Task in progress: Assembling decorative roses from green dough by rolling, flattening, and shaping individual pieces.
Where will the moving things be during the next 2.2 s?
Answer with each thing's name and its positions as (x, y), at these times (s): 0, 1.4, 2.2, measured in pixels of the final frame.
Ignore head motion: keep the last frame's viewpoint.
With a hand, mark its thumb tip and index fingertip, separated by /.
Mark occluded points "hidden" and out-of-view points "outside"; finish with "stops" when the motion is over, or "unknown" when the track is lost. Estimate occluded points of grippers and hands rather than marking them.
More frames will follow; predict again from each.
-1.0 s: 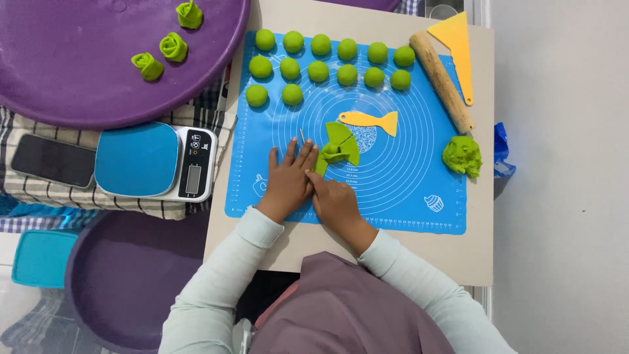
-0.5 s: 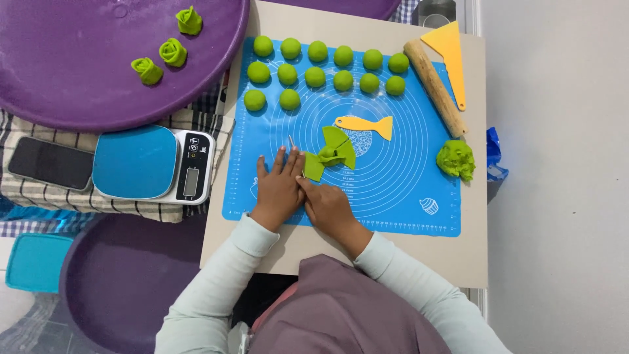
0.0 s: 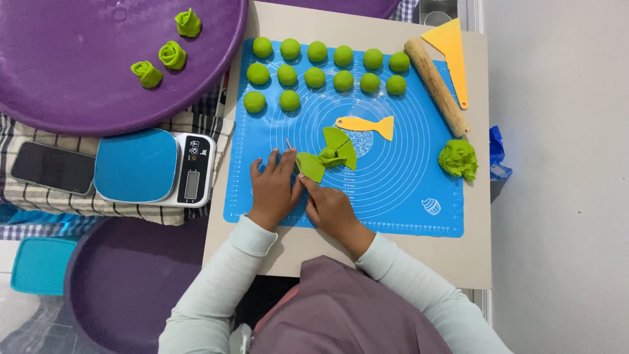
thin metal stick tool: (295, 162) (409, 133) (408, 133)
left hand: (299, 174)/(298, 151) (304, 166)/(305, 157) (303, 156)/(303, 153)
right hand: (310, 198)/(301, 176) (395, 158)/(401, 142) (395, 157)/(401, 143)

